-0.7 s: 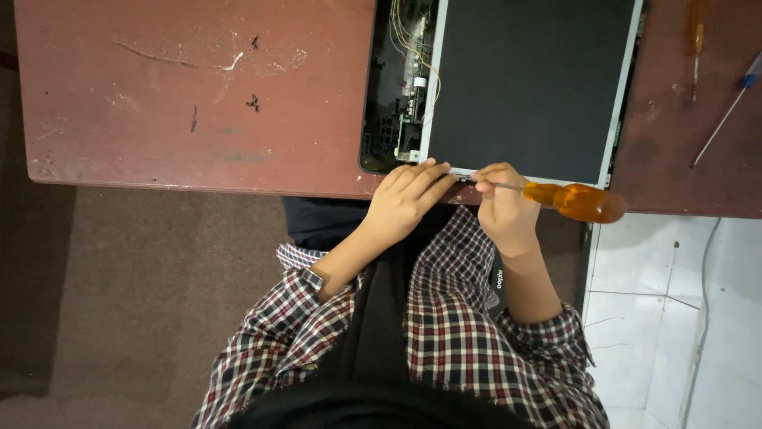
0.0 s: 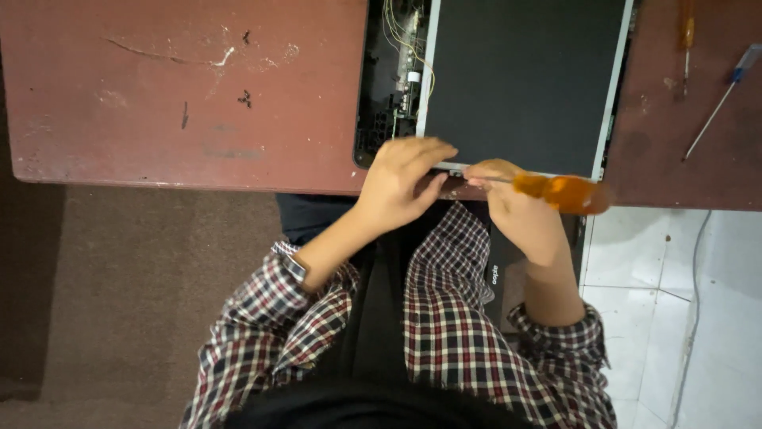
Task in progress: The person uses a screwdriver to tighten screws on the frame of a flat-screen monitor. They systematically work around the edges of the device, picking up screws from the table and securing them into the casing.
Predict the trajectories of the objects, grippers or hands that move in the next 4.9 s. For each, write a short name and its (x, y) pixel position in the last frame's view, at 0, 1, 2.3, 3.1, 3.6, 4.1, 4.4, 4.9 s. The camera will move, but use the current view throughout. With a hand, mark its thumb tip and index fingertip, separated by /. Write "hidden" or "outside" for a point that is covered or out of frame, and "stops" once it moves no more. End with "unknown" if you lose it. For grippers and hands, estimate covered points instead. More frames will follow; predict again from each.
large orange-handled screwdriver: (533, 186) (519, 173) (521, 199) (520, 195) (504, 184) (527, 189) (539, 195) (596, 230)
left hand: (449, 179)/(456, 154) (504, 179)/(570, 117) (550, 210)/(568, 174) (527, 206)/(579, 170) (540, 206)/(583, 154) (317, 56)/(329, 19) (262, 45)/(244, 54) (233, 64)/(233, 65)
right hand: (477, 173)/(475, 181) (486, 165)/(494, 164) (466, 157)/(471, 169) (503, 182)/(505, 182) (504, 191)/(505, 183) (513, 196)/(569, 173) (539, 188)/(572, 173) (636, 239)/(666, 212)

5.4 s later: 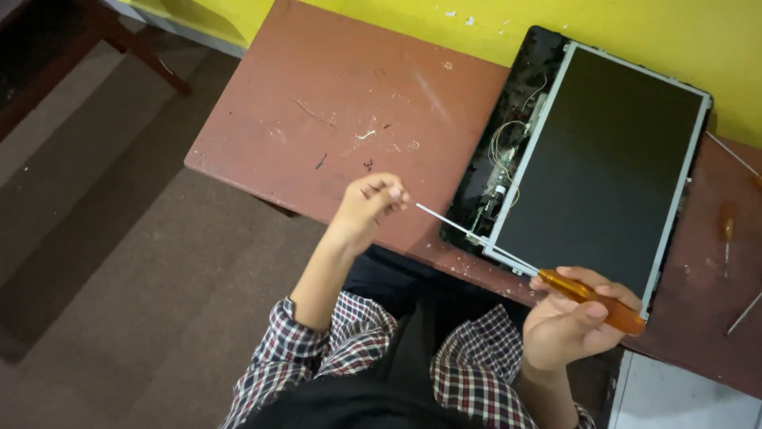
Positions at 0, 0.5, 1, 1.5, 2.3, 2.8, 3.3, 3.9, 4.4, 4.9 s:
large orange-handled screwdriver: (552, 279) (580, 306) outside outside (690, 314) (672, 296) (665, 322) (640, 311) (642, 283) (649, 309)
small black screw: (405, 200) (426, 218) (583, 315) (612, 322) (595, 311) (595, 310) hidden hidden hidden hidden
left hand: (402, 189)/(401, 194) (422, 210)/(422, 214) (577, 312)/(585, 311) (607, 320)/(613, 317) (585, 307)/(593, 306) (586, 310)/(595, 306) (586, 306)/(598, 305) (603, 305)/(609, 317) (606, 302)/(606, 313) (608, 317)/(624, 320)
right hand: (601, 305)/(604, 286) (629, 340)/(639, 320) (668, 380)/(644, 366) (679, 361)/(662, 355) (634, 306)/(628, 310) (623, 300)/(621, 302) (620, 309)/(627, 318) (625, 318)/(632, 309) (632, 309)/(644, 304) (637, 320)/(642, 314)

